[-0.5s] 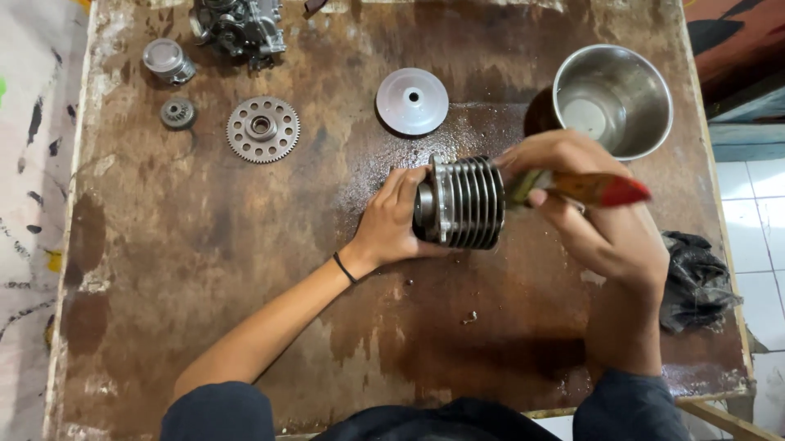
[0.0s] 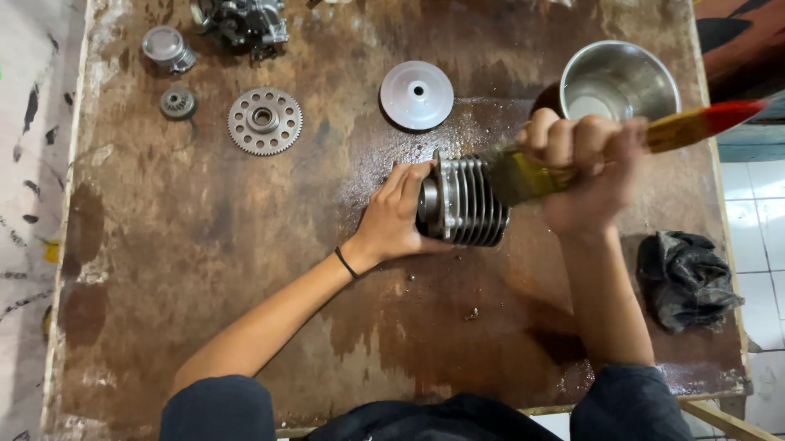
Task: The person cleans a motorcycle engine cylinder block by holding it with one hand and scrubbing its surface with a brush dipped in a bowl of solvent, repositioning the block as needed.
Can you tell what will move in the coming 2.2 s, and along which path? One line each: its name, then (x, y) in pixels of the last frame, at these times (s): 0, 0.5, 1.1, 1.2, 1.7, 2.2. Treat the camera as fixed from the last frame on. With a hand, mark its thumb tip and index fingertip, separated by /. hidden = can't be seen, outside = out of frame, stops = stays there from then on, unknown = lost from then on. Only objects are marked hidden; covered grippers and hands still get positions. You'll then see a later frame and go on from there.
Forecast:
paintbrush with red-tipped yellow handle: (619, 146) (546, 164) (506, 146) (533, 133) (507, 117) (494, 143)
right hand: (630, 132)/(591, 180) (527, 162)/(516, 167) (488, 164)/(497, 140) (491, 165)/(493, 142) (480, 152)/(474, 137) (478, 166)/(474, 151)

